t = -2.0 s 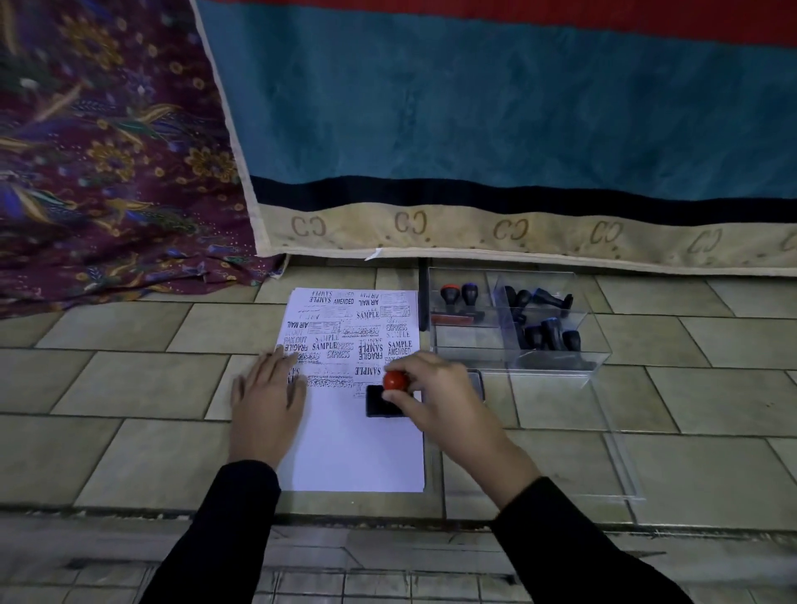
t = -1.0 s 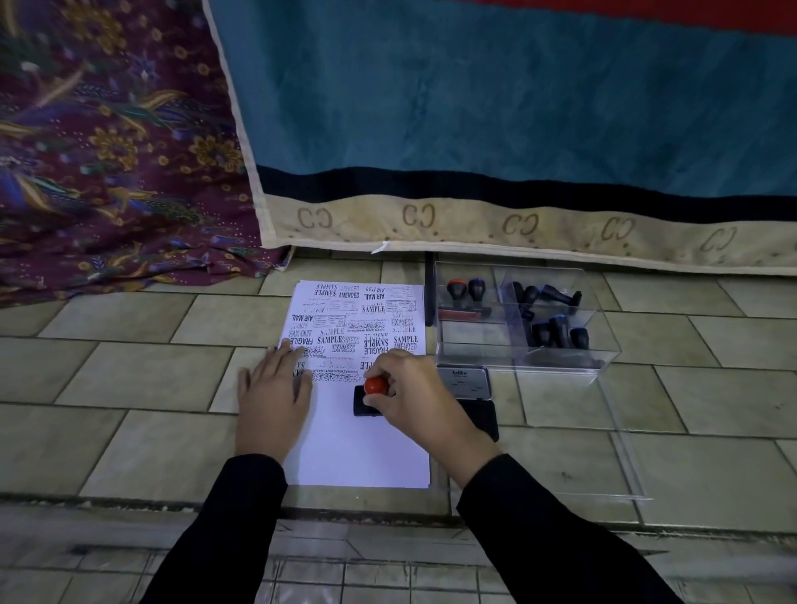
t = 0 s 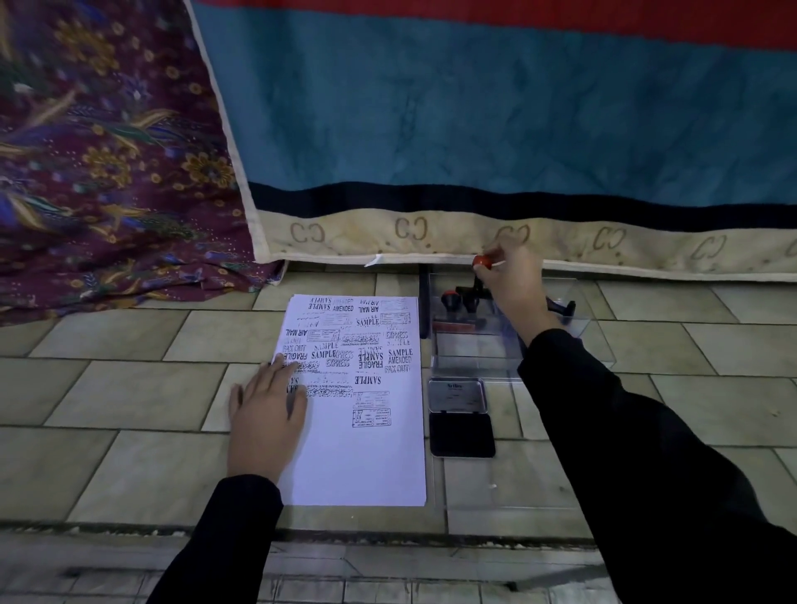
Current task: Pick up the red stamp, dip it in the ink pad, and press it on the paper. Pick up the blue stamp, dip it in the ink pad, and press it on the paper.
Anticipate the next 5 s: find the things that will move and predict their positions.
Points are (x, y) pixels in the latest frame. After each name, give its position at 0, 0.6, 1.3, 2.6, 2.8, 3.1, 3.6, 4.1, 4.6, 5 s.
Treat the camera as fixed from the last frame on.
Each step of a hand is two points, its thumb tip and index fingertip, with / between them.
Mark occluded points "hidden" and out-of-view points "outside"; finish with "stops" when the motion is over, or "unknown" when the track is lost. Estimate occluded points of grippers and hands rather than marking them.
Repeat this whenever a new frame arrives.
red-topped rubber stamp: (479, 281) (479, 301) (487, 309) stops
blue-topped rubber stamp: (560, 308) (560, 308) hidden (465, 421) (466, 423) (466, 417) (400, 369) (472, 388) (467, 427) (466, 424)
left hand: (297, 389)/(296, 366) (298, 389)/(298, 366) (297, 389)/(297, 365) (457, 459)/(431, 392) (455, 459)/(429, 397) (401, 400)/(386, 371) (341, 387)/(344, 364) (375, 392)/(367, 366) (453, 456)/(430, 391) (430, 426)/(409, 375)
right hand: (477, 266)/(483, 257) (485, 286)/(488, 286) (543, 303)/(542, 297) (457, 424)/(455, 401) (456, 426)/(454, 406) (458, 416)/(458, 402) (399, 364)/(395, 349) (472, 385)/(470, 369) (461, 428)/(458, 411) (460, 427)/(458, 412)

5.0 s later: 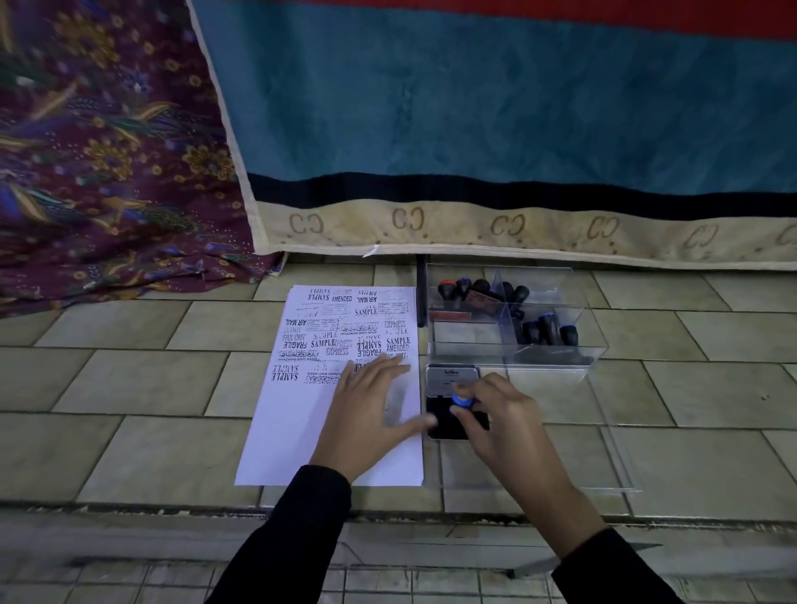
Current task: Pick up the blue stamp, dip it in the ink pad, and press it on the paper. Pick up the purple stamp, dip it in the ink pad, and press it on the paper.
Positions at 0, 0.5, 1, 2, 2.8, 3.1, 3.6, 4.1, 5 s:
blue-topped rubber stamp: (461, 406) (399, 354) (397, 367) (455, 306) (441, 339) stops
purple-topped rubber stamp: (508, 293) (508, 293) (508, 293) hidden hidden (511, 295) (522, 286) (476, 329) (461, 406)
left hand: (427, 408)/(406, 362) (352, 372)/(348, 348) (351, 372)/(348, 347) (350, 371)/(348, 348) (351, 371)/(349, 348) (352, 372)/(349, 348) (352, 372)/(350, 348) (347, 364)/(350, 344) (452, 439)/(432, 375)
right hand: (455, 409)/(454, 395) (398, 349)/(397, 335) (399, 365)/(396, 360) (457, 301)/(462, 291) (519, 271)/(509, 269) (504, 284)/(519, 296) (513, 272)/(525, 269) (488, 334)/(484, 309) (451, 408)/(452, 386)

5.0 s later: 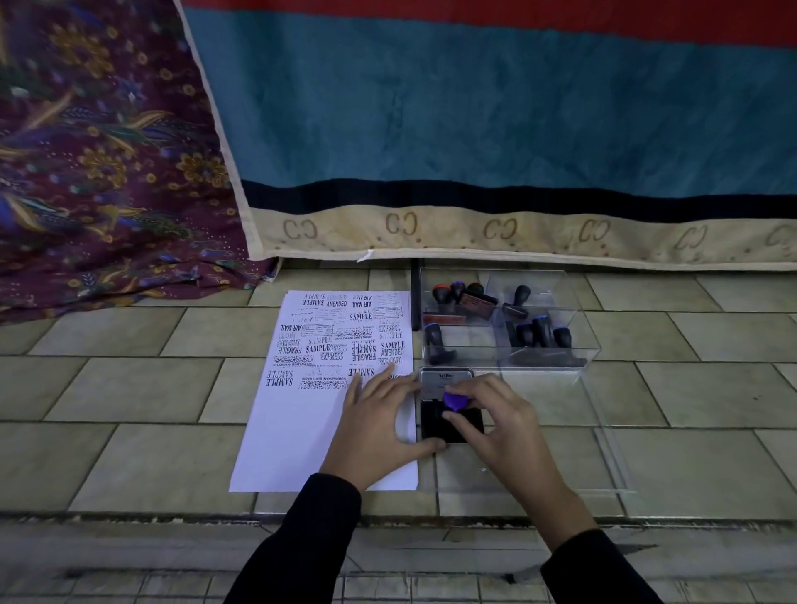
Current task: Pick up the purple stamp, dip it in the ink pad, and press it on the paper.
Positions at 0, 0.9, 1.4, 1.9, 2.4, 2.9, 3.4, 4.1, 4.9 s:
purple-topped rubber stamp: (455, 408) (395, 377) (459, 364) (451, 409) (452, 412) (417, 391) (396, 389) (396, 391) (458, 330)
left hand: (446, 441)/(426, 378) (324, 376)/(320, 354) (325, 374)/(323, 356) (444, 442)/(421, 377) (436, 431)/(419, 378) (331, 382)/(325, 359) stops
right hand: (445, 411)/(445, 389) (394, 376)/(395, 362) (457, 366)/(463, 342) (447, 410)/(449, 395) (448, 418)/(447, 404) (412, 389)/(413, 370) (396, 387)/(395, 372) (397, 397)/(396, 384) (462, 322)/(459, 320)

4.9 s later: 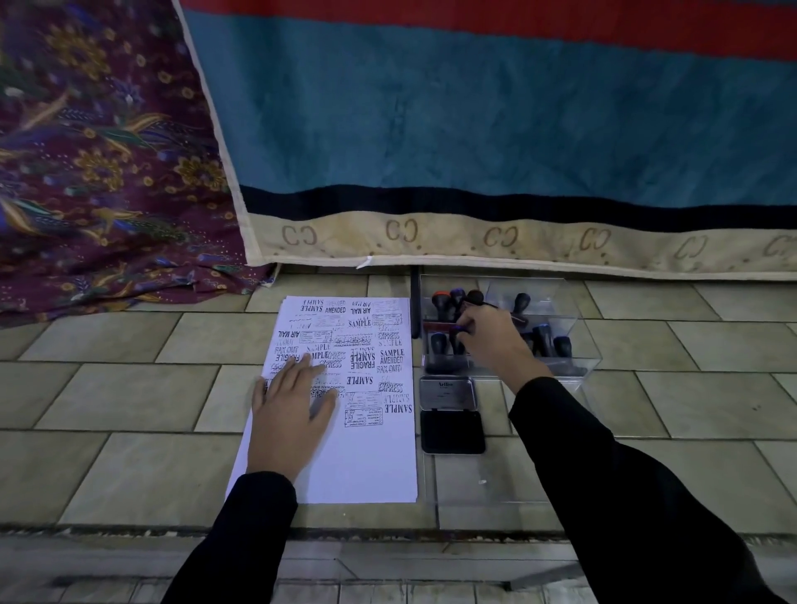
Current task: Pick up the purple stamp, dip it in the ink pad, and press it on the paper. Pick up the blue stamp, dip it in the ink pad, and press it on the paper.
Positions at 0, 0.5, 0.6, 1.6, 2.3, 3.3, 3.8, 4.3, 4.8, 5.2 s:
dark blue-topped rubber stamp: (519, 309) (520, 309) (518, 309) (451, 409) (450, 419) (401, 402) (463, 410) (456, 418) (456, 419) (403, 415)
left hand: (328, 392)/(325, 367) (329, 391)/(325, 367) (329, 390)/(325, 367) (321, 379)/(330, 373) (439, 450)/(423, 403) (320, 392)/(314, 367) stops
right hand: (462, 330)/(459, 329) (523, 298)/(530, 307) (521, 299)/(529, 306) (451, 405)/(449, 390) (445, 416)/(449, 407) (400, 398)/(404, 388) (459, 409)/(464, 392) (450, 419)/(457, 406) (446, 418)/(451, 409) (398, 412)/(405, 402)

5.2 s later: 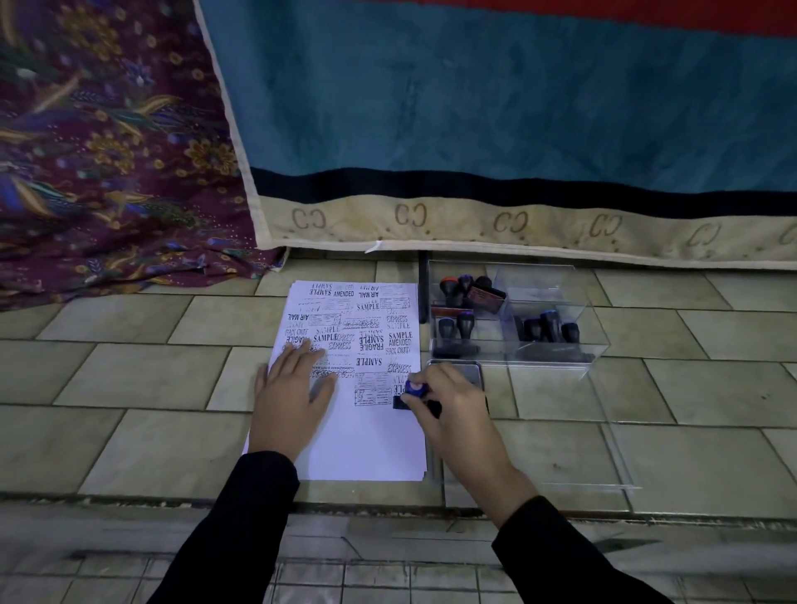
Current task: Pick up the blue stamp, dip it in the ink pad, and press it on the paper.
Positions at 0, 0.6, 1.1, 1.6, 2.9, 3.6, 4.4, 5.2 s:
dark blue-topped rubber stamp: (412, 395) (409, 400) (501, 301) (488, 326) stops
light blue-topped rubber stamp: (550, 325) (550, 325) (550, 325) (550, 325) (486, 351) (459, 397) (434, 399) (463, 383)
left hand: (329, 374)/(323, 350) (329, 373)/(323, 349) (331, 374)/(325, 350) (330, 374)/(324, 350) (399, 388)/(391, 355) (448, 433)/(432, 385) (326, 375)/(324, 352) (316, 377)/(312, 355)
right hand: (406, 393)/(413, 383) (404, 395)/(408, 393) (496, 298)/(504, 281) (492, 319)/(489, 314) (482, 346)/(494, 330) (452, 403)/(456, 388) (432, 403)/(438, 391) (457, 385)/(462, 365)

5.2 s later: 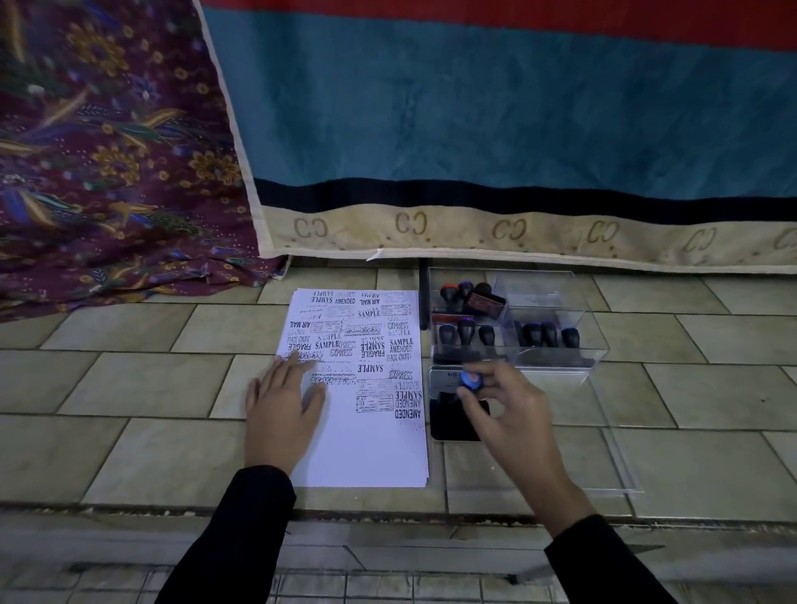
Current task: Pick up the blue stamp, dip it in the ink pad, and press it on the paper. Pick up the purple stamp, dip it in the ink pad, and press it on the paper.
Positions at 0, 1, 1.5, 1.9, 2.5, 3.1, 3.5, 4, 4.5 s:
light blue-topped rubber stamp: (463, 389) (419, 419) (410, 432) (409, 430) (515, 294) (525, 298) (522, 304) stops
right hand: (458, 390)/(462, 370) (415, 418)/(418, 405) (408, 433)/(407, 421) (406, 433)/(408, 427) (508, 297)/(523, 278) (523, 294)/(530, 285) (548, 297)/(545, 294) (534, 329)/(538, 322) (557, 305)/(564, 305)

